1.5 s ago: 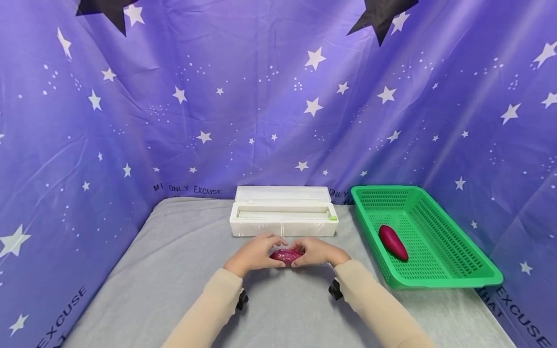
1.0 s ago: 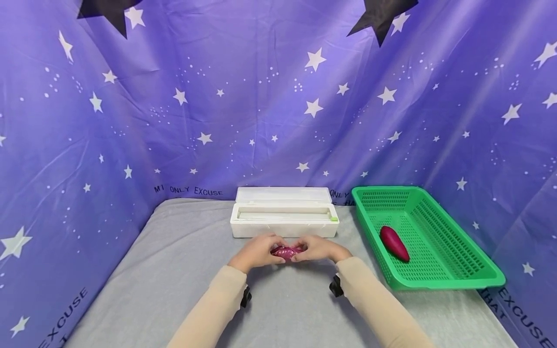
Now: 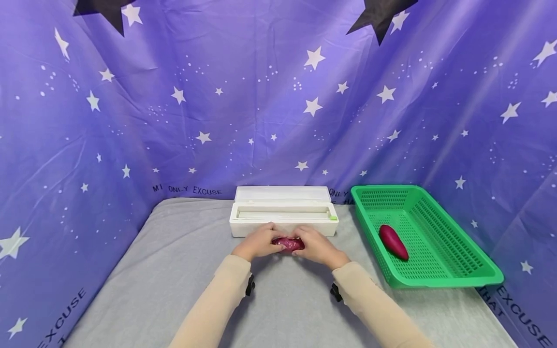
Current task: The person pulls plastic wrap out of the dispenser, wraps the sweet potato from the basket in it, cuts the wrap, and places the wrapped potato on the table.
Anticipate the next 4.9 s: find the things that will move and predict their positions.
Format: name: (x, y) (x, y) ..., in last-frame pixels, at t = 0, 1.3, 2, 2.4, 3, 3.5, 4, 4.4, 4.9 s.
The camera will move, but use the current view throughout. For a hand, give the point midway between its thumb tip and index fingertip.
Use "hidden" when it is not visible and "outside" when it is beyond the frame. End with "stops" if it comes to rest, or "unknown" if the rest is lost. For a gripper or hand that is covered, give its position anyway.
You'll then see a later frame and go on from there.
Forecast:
left hand: (289, 243) (271, 223) (242, 212) stops
right hand: (295, 248) (295, 244) (295, 244) (295, 244) (310, 218) (331, 214) (333, 219) stops

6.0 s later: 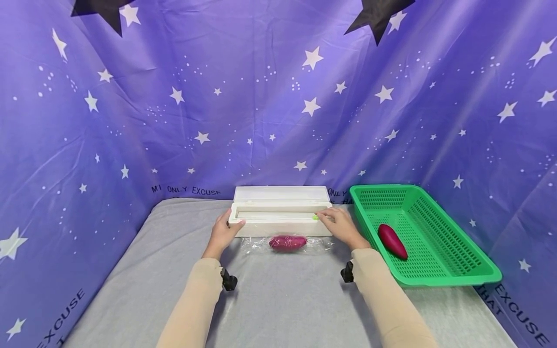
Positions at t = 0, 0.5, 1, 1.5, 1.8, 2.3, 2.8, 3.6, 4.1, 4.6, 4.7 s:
green slide cutter of the wrap dispenser: (317, 217) (316, 216) (311, 217) (304, 217) (299, 217) (293, 218) (286, 218) (275, 218) (268, 218) (262, 219) (261, 219)
right hand: (322, 216) (319, 218) (314, 218) (307, 218) (302, 219) (296, 218) (289, 219) (277, 219) (271, 219) (264, 219) (263, 219)

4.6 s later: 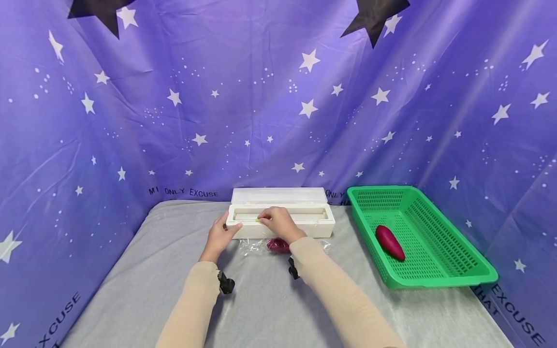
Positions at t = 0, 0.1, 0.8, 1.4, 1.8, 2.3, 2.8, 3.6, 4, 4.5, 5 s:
green slide cutter of the wrap dispenser: (259, 220) (259, 221) (251, 220) (243, 221) (237, 220) (234, 220) stops
left hand: (236, 218) (236, 218) (236, 218) (236, 218) (235, 219) (235, 218) (234, 219) (236, 217) (239, 212) (265, 223) (281, 239)
right hand: (262, 221) (261, 220) (253, 221) (246, 221) (240, 221) (239, 220) (234, 221) (237, 215) (252, 214) (275, 220) (290, 235)

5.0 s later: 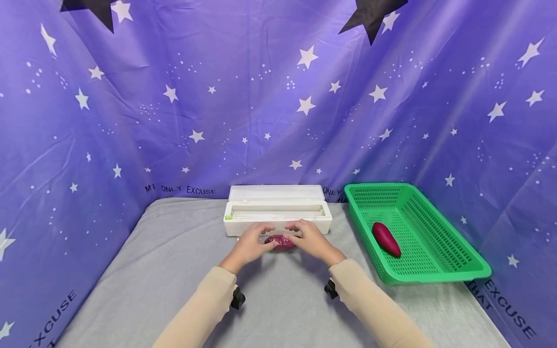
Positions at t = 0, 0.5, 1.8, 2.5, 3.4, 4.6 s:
purple sweet potato in clear plastic wrap: (282, 242) (284, 240) (282, 246) (282, 258) (285, 268) (287, 267)
left hand: (279, 236) (280, 241) (277, 242) (278, 256) (280, 266) (283, 259)
right hand: (288, 233) (294, 242) (292, 251) (295, 258) (300, 265) (297, 272)

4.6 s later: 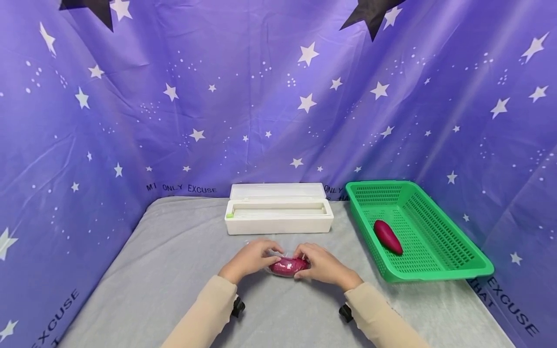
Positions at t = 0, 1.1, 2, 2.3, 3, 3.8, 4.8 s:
left hand: (285, 258) (284, 267) (286, 257) (285, 255) (281, 267) (285, 257) (287, 271)
right hand: (299, 270) (299, 269) (295, 261) (295, 257) (295, 255) (294, 258) (294, 260)

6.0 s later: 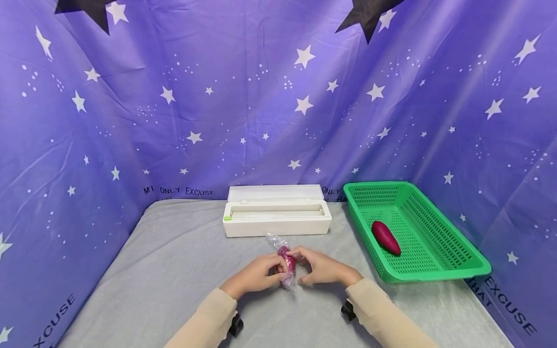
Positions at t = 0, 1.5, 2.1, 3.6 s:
left hand: (289, 277) (293, 268) (291, 263) (289, 252)
right hand: (296, 270) (292, 263) (292, 260) (292, 264)

